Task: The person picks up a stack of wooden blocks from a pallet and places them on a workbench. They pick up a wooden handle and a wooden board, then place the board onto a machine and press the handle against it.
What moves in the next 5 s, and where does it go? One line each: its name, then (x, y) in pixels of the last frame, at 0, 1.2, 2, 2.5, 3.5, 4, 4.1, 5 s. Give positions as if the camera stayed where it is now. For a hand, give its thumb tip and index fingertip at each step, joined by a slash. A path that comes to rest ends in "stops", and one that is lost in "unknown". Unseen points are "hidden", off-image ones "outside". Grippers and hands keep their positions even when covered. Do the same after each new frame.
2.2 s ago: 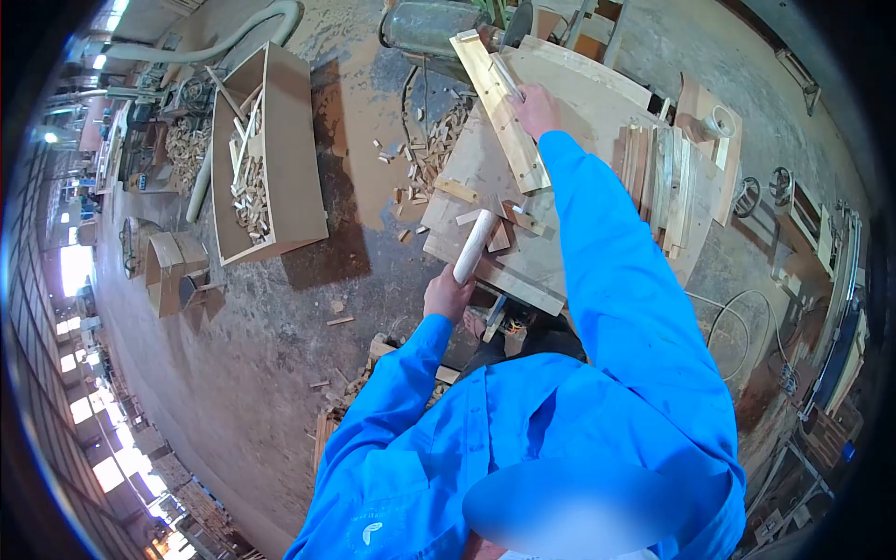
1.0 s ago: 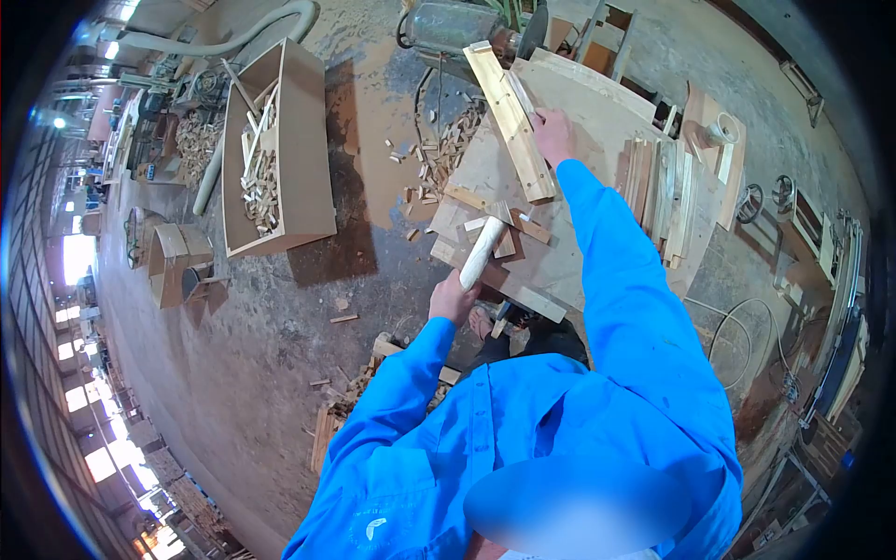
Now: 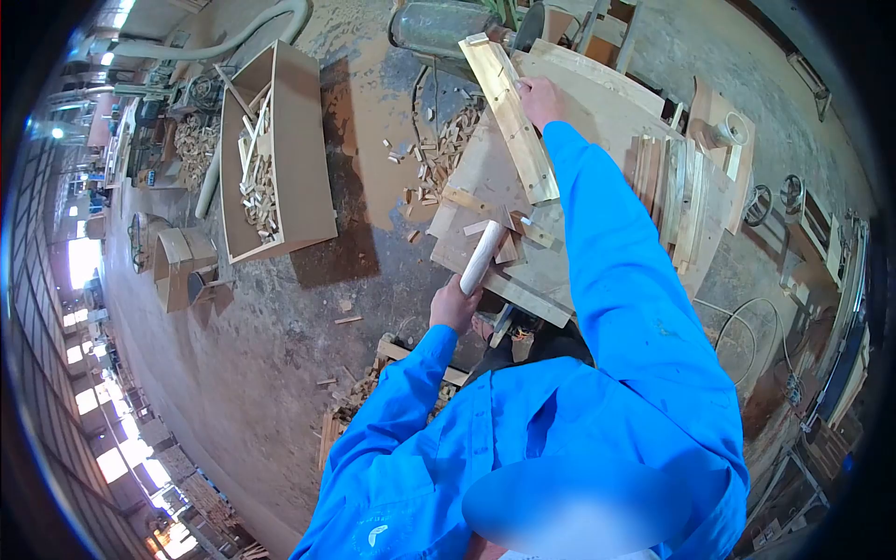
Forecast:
sliding wooden saw table with handle: (563, 176) (558, 184) (553, 192) (563, 170) (545, 201) (557, 225) (565, 223) (567, 231)
thin wooden strip: (512, 76) (520, 92) (498, 77) (509, 57) hidden hidden hidden hidden
left hand: (480, 287)/(467, 284) (479, 296)/(464, 293) (470, 304)/(457, 305) (482, 280)/(469, 278) (477, 293)/(464, 284) (468, 315)/(456, 307) stops
right hand: (516, 82)/(517, 80) (527, 102)/(530, 101) (504, 83)/(508, 85) (515, 62)/(518, 63) (468, 133)/(475, 108) (546, 276)/(558, 255) (602, 278)/(617, 260) (691, 282)/(700, 275)

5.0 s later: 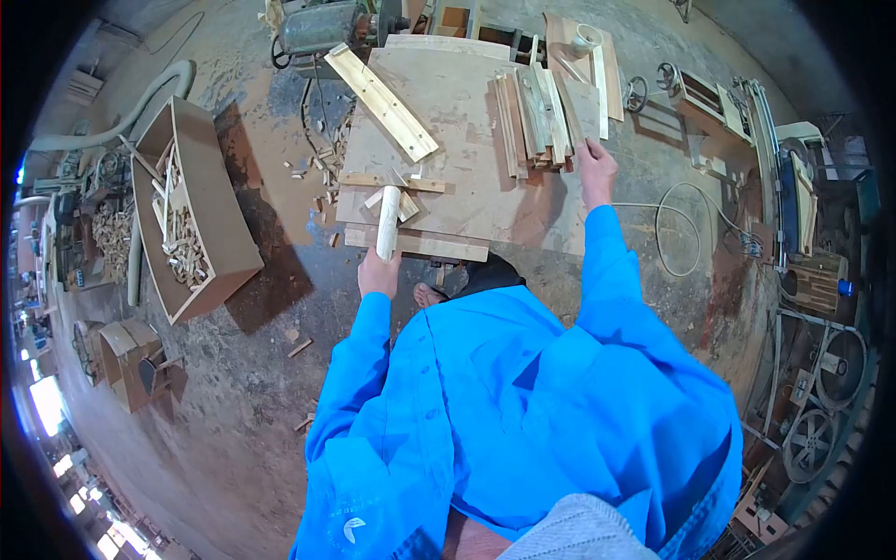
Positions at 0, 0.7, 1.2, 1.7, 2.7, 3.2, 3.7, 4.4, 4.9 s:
sliding wooden saw table with handle: (455, 143) (442, 134) (437, 137) (438, 133) (449, 92) (442, 113) (438, 123) (446, 103) (446, 91)
thin wooden strip: (568, 109) (421, 85) (383, 79) (380, 71) (401, 35) (390, 62) (374, 60) (382, 41) (401, 32)
left hand: (399, 250)/(383, 252) (396, 252)/(382, 254) (396, 253)/(382, 255) (396, 245)/(383, 248) (403, 197)/(388, 199) (398, 221)/(385, 227) (396, 240)/(382, 244) (400, 211)/(387, 216) (402, 199)/(387, 204)
right hand: (578, 141)/(585, 138) (443, 107)/(446, 94) (394, 94)/(401, 89) (391, 85)/(397, 82) (408, 48)/(412, 46) (406, 74)/(407, 71) (385, 71)/(387, 71) (390, 50)/(391, 52) (411, 37)/(413, 36)

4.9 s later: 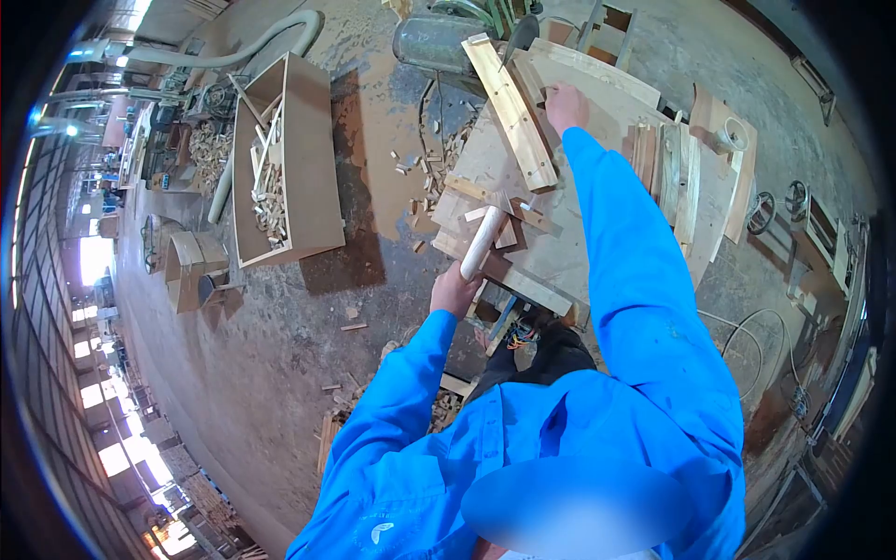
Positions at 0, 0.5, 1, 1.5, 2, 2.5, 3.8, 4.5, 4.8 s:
sliding wooden saw table with handle: (566, 168) (551, 192) (545, 198) (553, 186) (565, 167) (553, 193) (550, 250) stops
thin wooden strip: (533, 77) (514, 108) (494, 95) (504, 87) (511, 74) hidden hidden hidden hidden
left hand: (482, 274)/(468, 270) (468, 300)/(456, 295) (465, 308)/(451, 304) (472, 294)/(459, 292) (482, 273)/(466, 272) (474, 288)/(462, 282) (456, 330)/(443, 320) stops
right hand: (543, 87)/(546, 85) (522, 126)/(526, 119) (499, 104)/(502, 102) (506, 92)/(508, 92) (513, 81)/(517, 81) (620, 133)/(622, 128) (639, 345)/(661, 335) (602, 320)/(618, 317) (597, 301)/(613, 299)

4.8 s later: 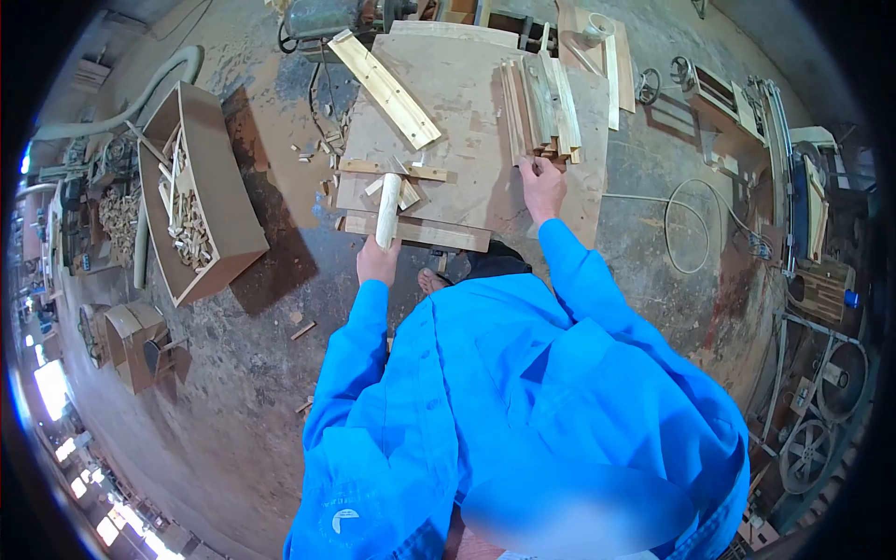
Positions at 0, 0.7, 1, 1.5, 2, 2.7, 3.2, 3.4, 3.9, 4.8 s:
sliding wooden saw table with handle: (462, 133) (435, 122) (435, 122) (436, 122) (441, 110) (447, 79) (447, 84) (442, 88) (436, 98) (445, 85)
thin wooden strip: (515, 113) (410, 78) (397, 68) (385, 66) (388, 52) (404, 26) (406, 37) (396, 39) (379, 37) (391, 29)
left hand: (399, 239)/(383, 240) (395, 240)/(380, 244) (395, 240)/(381, 243) (395, 241)/(382, 242) (397, 225)/(383, 226) (405, 185)/(388, 189) (401, 194)/(386, 201) (398, 198)/(385, 202) (395, 210)/(382, 210) (400, 192)/(386, 195)
right hand: (519, 160)/(533, 160) (433, 110)/(446, 111) (414, 90)/(427, 85) (397, 89)/(406, 79) (399, 71)/(407, 64) (414, 39)/(421, 36) (424, 55)/(427, 52) (413, 56)/(418, 52) (392, 50)/(395, 47) (398, 35)/(399, 34)

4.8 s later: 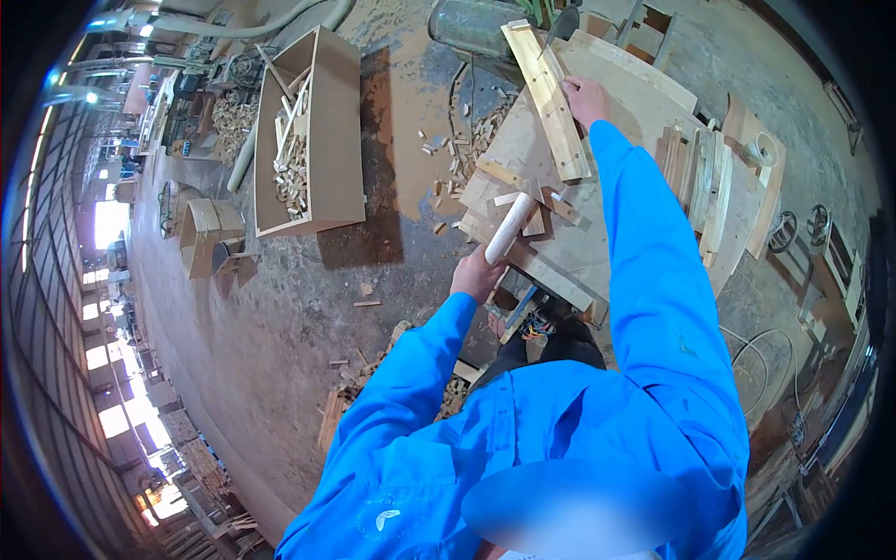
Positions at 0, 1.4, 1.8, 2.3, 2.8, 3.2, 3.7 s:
thin wooden strip: (557, 69) (542, 69) (547, 67) (562, 67) (563, 73) (544, 72) (538, 65)
left hand: (507, 261)/(492, 255) (496, 275)/(482, 269) (500, 266)/(487, 262) (505, 260)/(489, 256) (500, 267)/(487, 262) (493, 276)/(481, 270) (491, 276)/(480, 272)
right hand: (563, 81)/(564, 78) (549, 82)/(553, 80) (552, 75)/(555, 74) (573, 73)/(573, 73) (564, 90)/(571, 86) (551, 83)/(553, 83) (544, 73)/(547, 74)

